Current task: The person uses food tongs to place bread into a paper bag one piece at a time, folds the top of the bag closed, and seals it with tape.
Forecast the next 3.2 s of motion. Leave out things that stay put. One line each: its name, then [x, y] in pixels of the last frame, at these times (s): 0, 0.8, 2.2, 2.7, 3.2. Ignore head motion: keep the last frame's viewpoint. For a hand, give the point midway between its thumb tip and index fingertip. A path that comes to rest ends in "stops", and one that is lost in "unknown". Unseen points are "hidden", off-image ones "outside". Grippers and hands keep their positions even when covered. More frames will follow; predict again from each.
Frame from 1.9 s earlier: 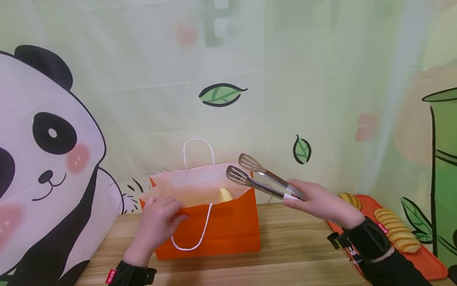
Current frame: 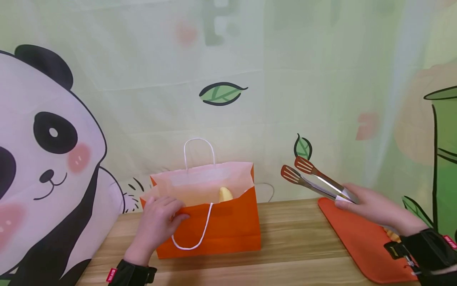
metal food tongs: [320, 183] [336, 188] hidden [364, 207] [363, 210]
right hand: [323, 193] [338, 197] unknown

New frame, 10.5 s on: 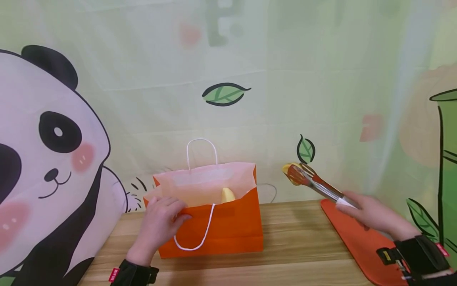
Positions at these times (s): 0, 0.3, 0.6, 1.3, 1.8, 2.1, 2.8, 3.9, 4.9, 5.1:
metal food tongs: [323, 188] [317, 182] [309, 176] [282, 173] [265, 180] [256, 182] [244, 182] [251, 183] [270, 181] [272, 183]
small round striped bun: [294, 173] [288, 167] [278, 162] [249, 156] [230, 163] [222, 166] [212, 170] hidden hidden hidden
right hand: [323, 198] [319, 189] [313, 184] [290, 183] [273, 190] [265, 192] [256, 197] [260, 196] [278, 195] [280, 195]

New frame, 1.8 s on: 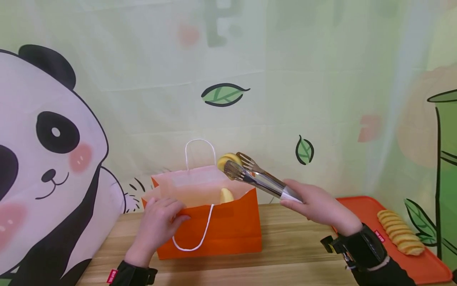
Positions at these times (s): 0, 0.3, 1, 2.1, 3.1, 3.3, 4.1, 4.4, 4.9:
metal food tongs: [264, 180] [255, 183] [243, 183] [250, 183] [269, 182] [271, 183] [296, 184] [300, 185] [324, 191]
small round striped bun: [229, 164] [221, 167] [211, 171] hidden hidden hidden hidden hidden hidden
right hand: [272, 190] [264, 193] [254, 198] [259, 196] [277, 196] [279, 196] [298, 196] [303, 198] [325, 203]

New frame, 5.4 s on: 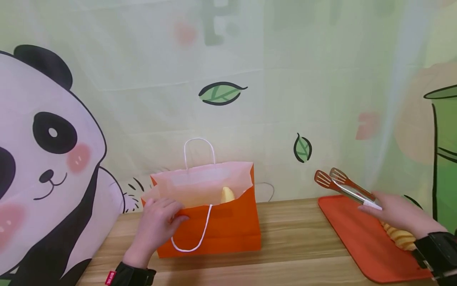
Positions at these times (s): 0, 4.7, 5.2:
metal food tongs: [350, 190] hidden [354, 212]
long ridged bread loaf: [400, 236] hidden [336, 209]

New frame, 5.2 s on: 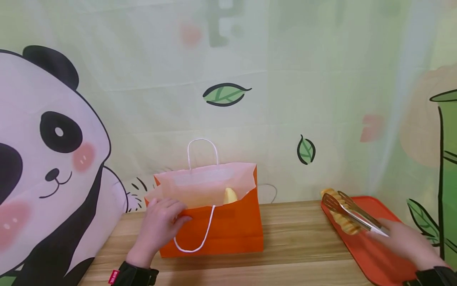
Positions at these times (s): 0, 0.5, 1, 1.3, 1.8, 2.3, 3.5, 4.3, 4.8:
metal food tongs: [358, 215] [343, 207] [332, 200] [325, 194] [311, 182] [296, 172] [251, 170] [246, 180] [253, 178]
long ridged bread loaf: [341, 211] [325, 204] [314, 196] [307, 191] [293, 179] [276, 168] [227, 162] [211, 202] [211, 202]
right hand: [355, 220] [339, 213] [328, 210] [322, 201] [310, 190] [299, 180] [259, 176] [253, 186] [259, 187]

